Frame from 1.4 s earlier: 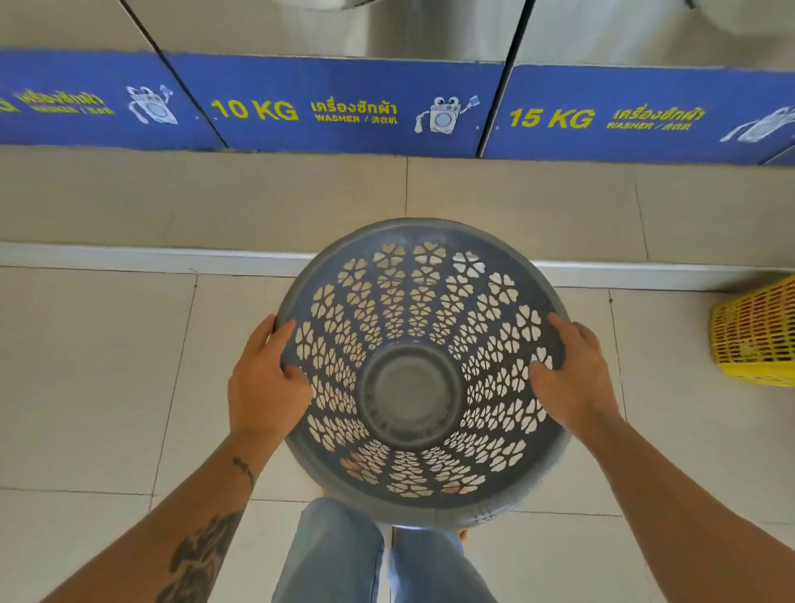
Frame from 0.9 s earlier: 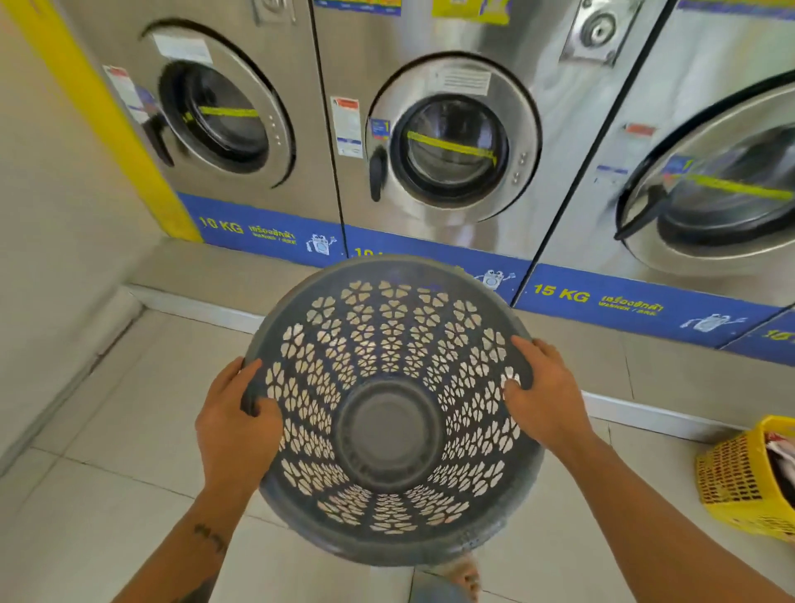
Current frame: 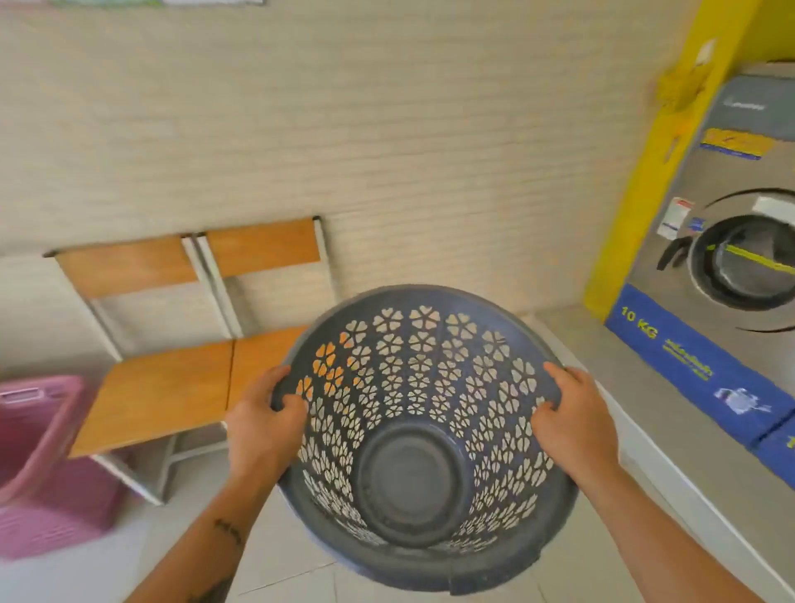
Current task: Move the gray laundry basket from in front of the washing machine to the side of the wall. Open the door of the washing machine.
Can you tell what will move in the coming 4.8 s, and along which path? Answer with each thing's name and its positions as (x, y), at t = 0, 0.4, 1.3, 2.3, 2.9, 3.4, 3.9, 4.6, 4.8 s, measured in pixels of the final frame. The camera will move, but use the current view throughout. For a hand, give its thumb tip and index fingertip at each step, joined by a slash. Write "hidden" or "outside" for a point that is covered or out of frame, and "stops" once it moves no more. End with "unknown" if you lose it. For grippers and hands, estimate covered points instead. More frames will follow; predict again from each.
gray laundry basket: (420, 438) (148, 456) outside outside outside outside hidden hidden hidden
left hand: (290, 399)/(290, 367) outside outside outside outside outside (193, 284)/(202, 284) (533, 240)/(539, 238) (632, 255)/(643, 254)
right hand: (548, 402)/(547, 360) (286, 367)/(282, 331) outside outside outside/(5, 385) (44, 365)/(67, 347) (242, 348)/(261, 325) (597, 320)/(629, 301) (729, 340)/(762, 324)

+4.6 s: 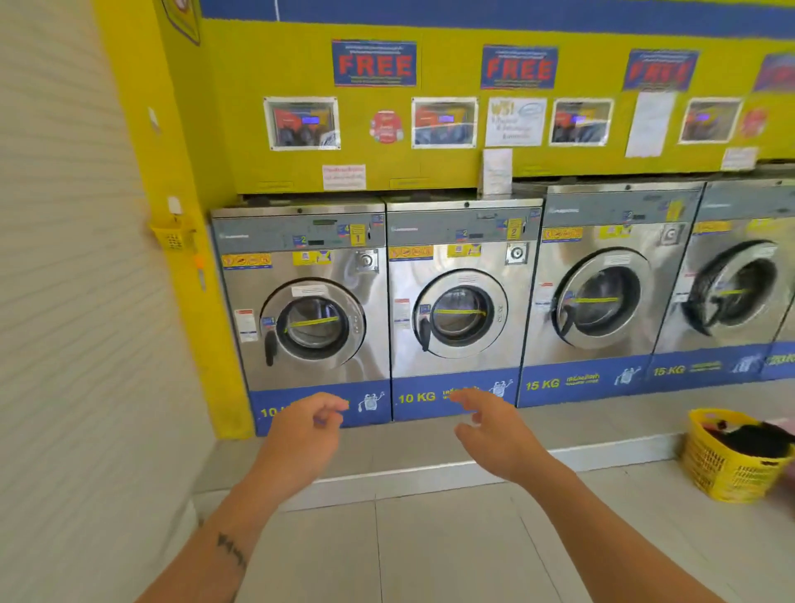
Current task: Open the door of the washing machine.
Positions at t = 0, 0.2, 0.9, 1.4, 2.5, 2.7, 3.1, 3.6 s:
round steel washing machine door: (461, 313) (461, 313) (461, 313) (461, 313) (469, 312) (473, 315) (482, 323) (496, 325)
left hand: (336, 417)/(351, 410) (382, 366)/(394, 360) (413, 295)/(419, 294) (421, 292)/(423, 288) (430, 312)/(432, 303) (442, 316)/(445, 309) (479, 327)/(478, 313) (507, 333)/(504, 322)
right hand: (460, 426)/(450, 395) (473, 372)/(465, 353) (456, 310)/(453, 300) (444, 312)/(442, 307) (439, 333)/(439, 328) (453, 339)/(452, 334) (491, 348)/(487, 341) (527, 358)/(518, 344)

